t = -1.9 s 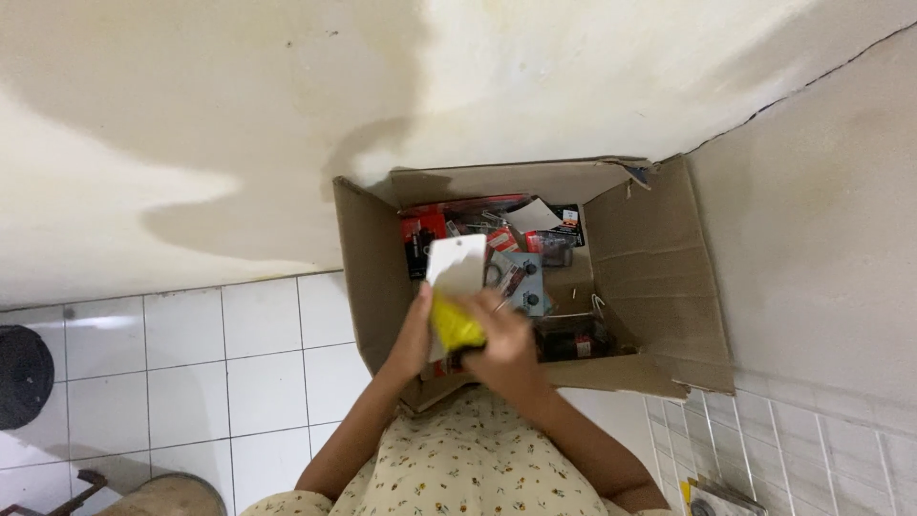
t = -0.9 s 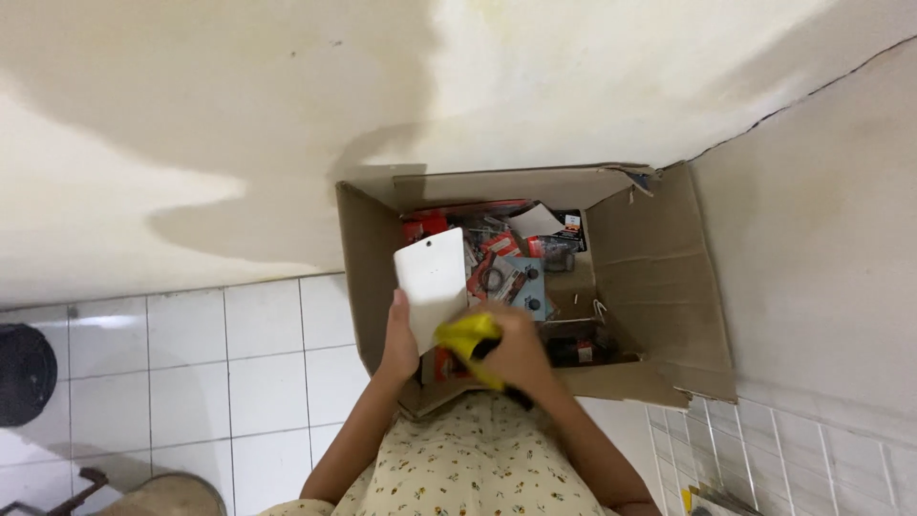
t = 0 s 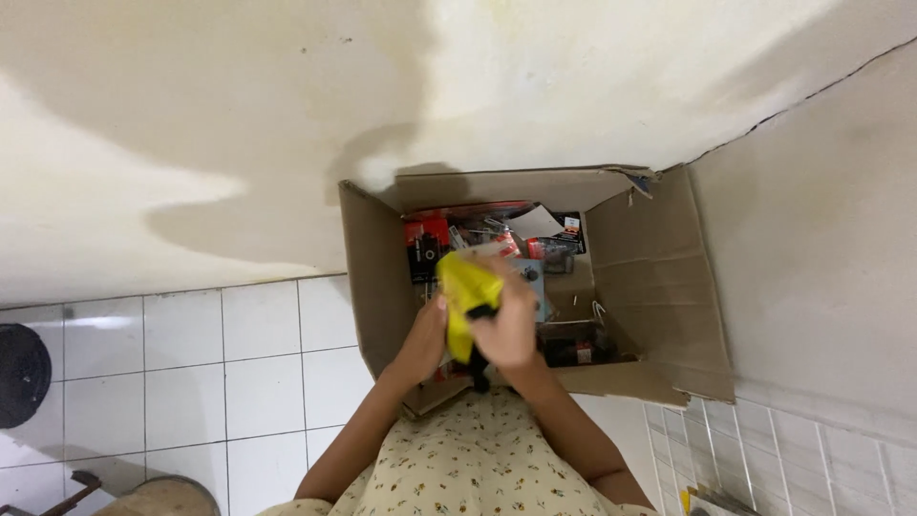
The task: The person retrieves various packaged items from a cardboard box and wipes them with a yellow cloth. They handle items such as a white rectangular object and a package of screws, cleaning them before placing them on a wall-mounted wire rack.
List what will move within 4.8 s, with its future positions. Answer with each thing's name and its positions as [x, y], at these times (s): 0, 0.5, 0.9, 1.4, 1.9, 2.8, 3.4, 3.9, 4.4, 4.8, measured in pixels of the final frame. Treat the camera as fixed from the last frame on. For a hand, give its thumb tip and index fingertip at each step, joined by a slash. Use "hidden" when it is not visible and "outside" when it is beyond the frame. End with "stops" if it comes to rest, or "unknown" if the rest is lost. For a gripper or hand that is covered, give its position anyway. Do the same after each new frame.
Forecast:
yellow cloth with black trim: [467, 301] [482, 306] [482, 346] [479, 355] [444, 363] [519, 269] [464, 297] [477, 304] [485, 294] [488, 288]
gray parts package with white back: [461, 294] [429, 282] [409, 285] [399, 285] [395, 290] [456, 312] [456, 324] [454, 332] [448, 316] [449, 315]
left hand: [439, 298]/[465, 294] [389, 295]/[428, 282] [371, 294]/[392, 281] [370, 276]/[395, 232] [339, 293]/[370, 231] [408, 281]/[451, 238] [422, 273]/[468, 253] [426, 289]/[466, 287] [413, 278]/[465, 247] [415, 275]/[458, 244]
right hand: [476, 284]/[479, 249] [465, 305]/[471, 278] [483, 320]/[481, 311] [457, 347]/[456, 328] [436, 354]/[435, 324] [513, 266]/[530, 235] [474, 299]/[450, 283] [461, 299]/[456, 281] [472, 310]/[463, 284] [475, 289]/[473, 265]

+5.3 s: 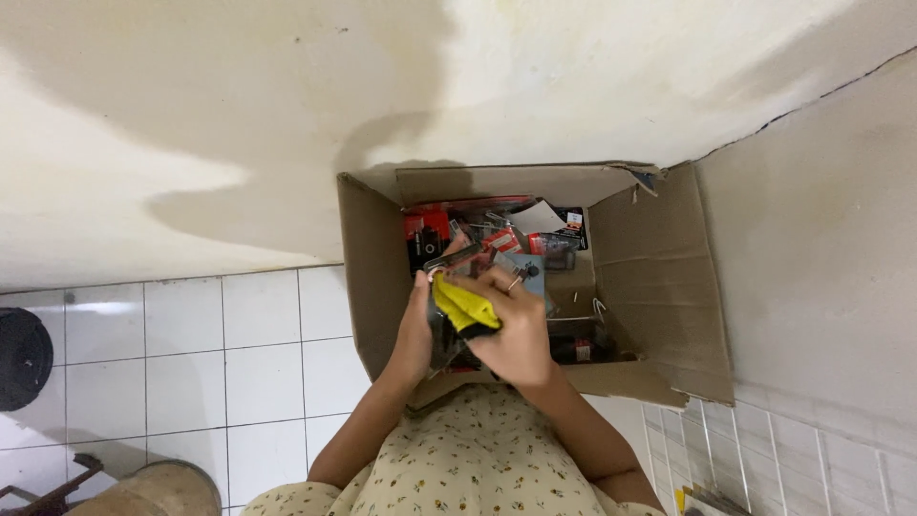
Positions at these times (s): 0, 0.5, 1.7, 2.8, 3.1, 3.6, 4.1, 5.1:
yellow cloth with black trim: [464, 307] [450, 359] [494, 310] [465, 324] [452, 320] [485, 318] [496, 323] [497, 294]
gray parts package with white back: [449, 311] [402, 290] [443, 300] [443, 274] [447, 265] [449, 301] stops
left hand: [420, 270]/[461, 239] [351, 291]/[371, 231] [403, 271]/[446, 226] [403, 263]/[430, 215] [409, 261]/[443, 216] [430, 294]/[454, 247] [410, 266]/[459, 230] [425, 283]/[470, 264]
right hand: [468, 319]/[454, 278] [436, 363]/[438, 329] [482, 310]/[477, 277] [451, 318]/[460, 294] [446, 310]/[454, 282] [469, 298]/[480, 277] [476, 303]/[484, 279] [482, 274]/[499, 252]

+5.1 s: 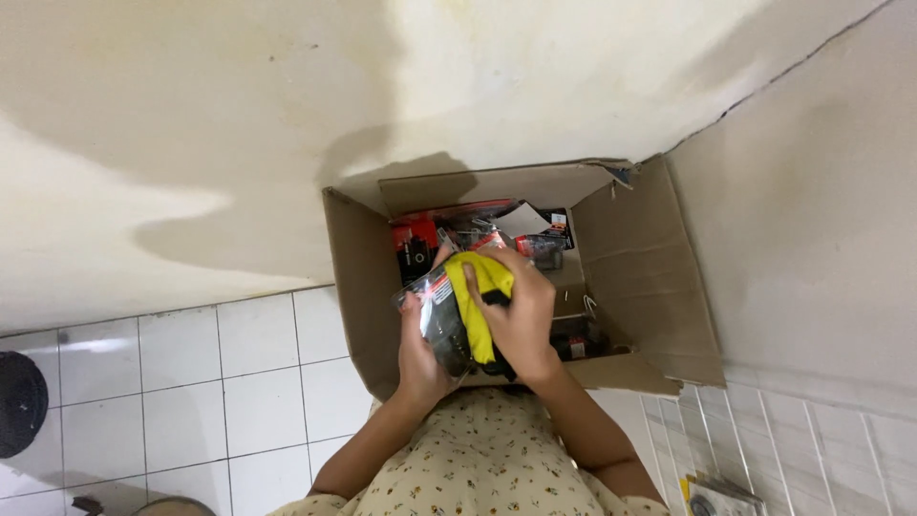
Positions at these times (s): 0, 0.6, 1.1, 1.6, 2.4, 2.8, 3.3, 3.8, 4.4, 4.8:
yellow cloth with black trim: [480, 301] [478, 338] [483, 311] [455, 341] [479, 276] [478, 290] [488, 298] [474, 309] [470, 308] [480, 297]
gray parts package with white back: [441, 315] [412, 266] [390, 281] [433, 281] [443, 312] [435, 307] [450, 317] [448, 320] [448, 348] [450, 322]
left hand: [411, 295]/[455, 275] [375, 270]/[376, 239] [350, 275]/[395, 242] [394, 283]/[447, 262] [413, 306]/[448, 288] [395, 291]/[438, 274] [418, 293]/[464, 296] [427, 288]/[462, 278] [431, 292]/[465, 284] [423, 294]/[462, 290]
right hand: [465, 283]/[479, 260] [455, 327]/[468, 303] [461, 299]/[463, 282] [438, 317]/[444, 296] [449, 261]/[461, 244] [453, 269]/[468, 256] [473, 274]/[481, 263] [458, 278]/[471, 264] [448, 283]/[461, 269] [461, 280]/[475, 263]

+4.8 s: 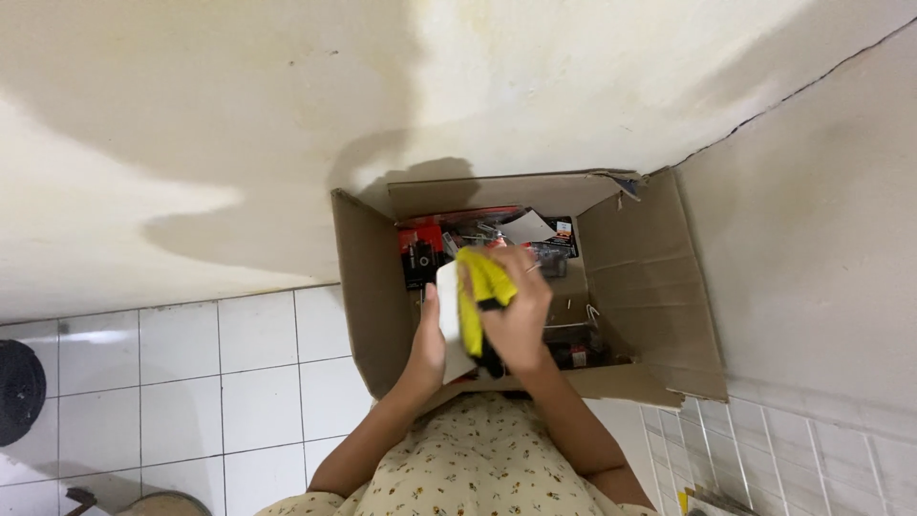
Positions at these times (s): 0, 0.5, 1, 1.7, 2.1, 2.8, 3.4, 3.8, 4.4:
yellow cloth with black trim: [483, 295] [485, 294] [471, 311] [472, 340] [518, 280] [445, 389] stops
gray parts package with white back: [453, 318] [453, 306] [442, 289] [422, 283] [452, 319] [436, 401] outside outside outside
left hand: [426, 290]/[465, 287] [425, 285]/[462, 276] [398, 275]/[449, 263] [360, 265]/[431, 239] [412, 289]/[465, 288] [416, 389]/[431, 382] outside outside outside
right hand: [466, 276]/[480, 259] [471, 269]/[481, 255] [459, 296]/[465, 281] [450, 335]/[461, 318] [500, 278]/[514, 258] [423, 432]/[446, 399] outside outside outside

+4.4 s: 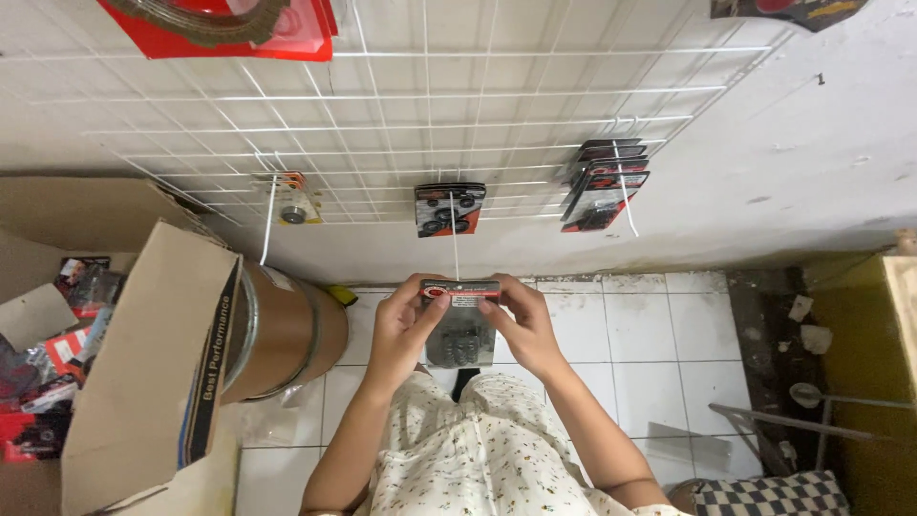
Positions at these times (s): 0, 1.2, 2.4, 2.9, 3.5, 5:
gray parts package with white back: [460, 321] [127, 277] [558, 274] [469, 237] [495, 241] [483, 241]
left hand: [445, 300]/[449, 289] [33, 242]/[59, 204] [556, 264]/[559, 247] [447, 229]/[445, 219] [463, 235]/[462, 223] [334, 420]/[338, 416]
right hand: [485, 304]/[480, 293] [175, 232]/[180, 199] [580, 263]/[582, 247] [475, 228]/[475, 214] [500, 239]/[499, 223] [369, 402]/[362, 401]

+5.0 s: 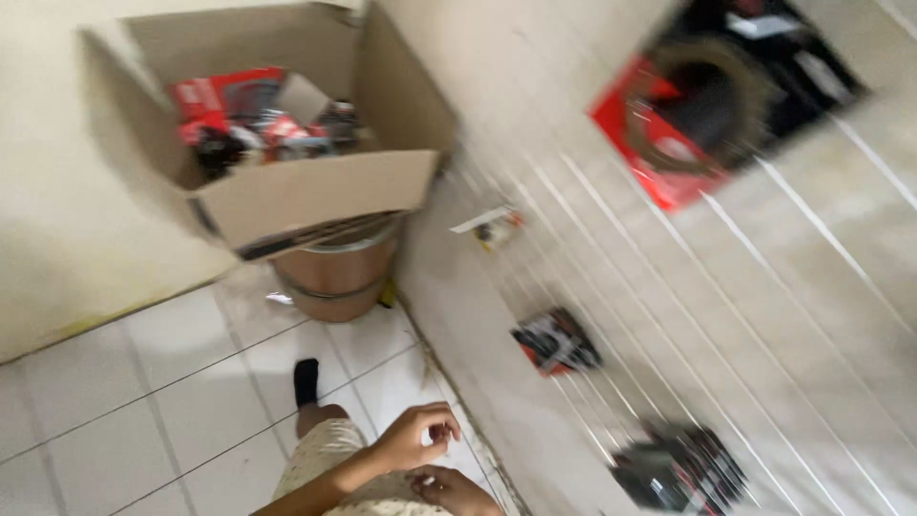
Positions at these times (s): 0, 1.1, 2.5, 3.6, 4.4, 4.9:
yellow cloth with black trim: [429, 207] [429, 207] [186, 108] [273, 87] [297, 96] [301, 94]
red and black bearing package: [211, 143] [211, 143] [211, 143] outside [150, 38] [184, 9]
left hand: [446, 438]/[452, 438] [63, 149]/[73, 150] [56, 112]/[66, 106] [4, 10]/[54, 4] [185, 108]/[177, 51] [226, 148]/[234, 141]
right hand: [431, 475]/[425, 470] [66, 66]/[74, 69] [155, 103]/[174, 104] [194, 15]/outside [253, 63]/[258, 38] [252, 59]/[261, 36]

